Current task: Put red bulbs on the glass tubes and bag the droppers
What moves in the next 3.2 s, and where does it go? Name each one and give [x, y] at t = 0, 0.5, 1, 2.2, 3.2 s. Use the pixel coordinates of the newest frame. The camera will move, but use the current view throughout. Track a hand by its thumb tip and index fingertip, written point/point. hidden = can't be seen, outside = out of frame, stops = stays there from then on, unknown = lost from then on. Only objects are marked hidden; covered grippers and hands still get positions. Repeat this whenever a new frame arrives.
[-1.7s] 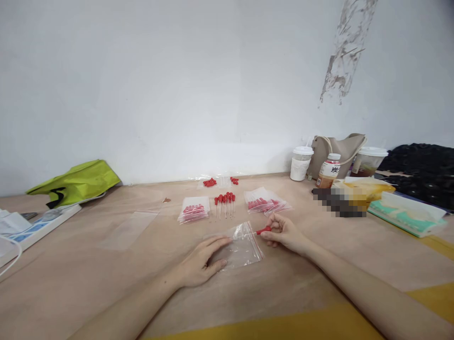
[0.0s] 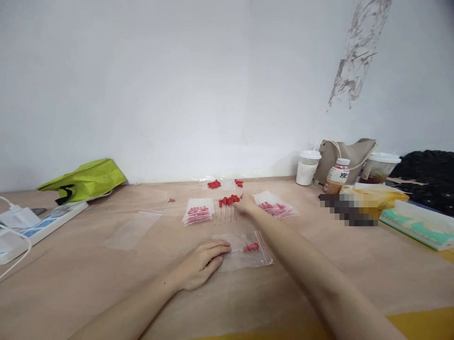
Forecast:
glass dropper with red bulb: hidden [238, 205] [283, 215] [251, 240] [246, 241]
left hand: [223, 258]/[235, 251] [224, 259]/[236, 251] [224, 260]/[236, 251] [226, 262]/[233, 238] [226, 262]/[233, 240]
right hand: [237, 205]/[240, 200] [241, 211]/[240, 207] [275, 216]/[282, 205] [257, 239]/[254, 238] [258, 249]/[253, 241]

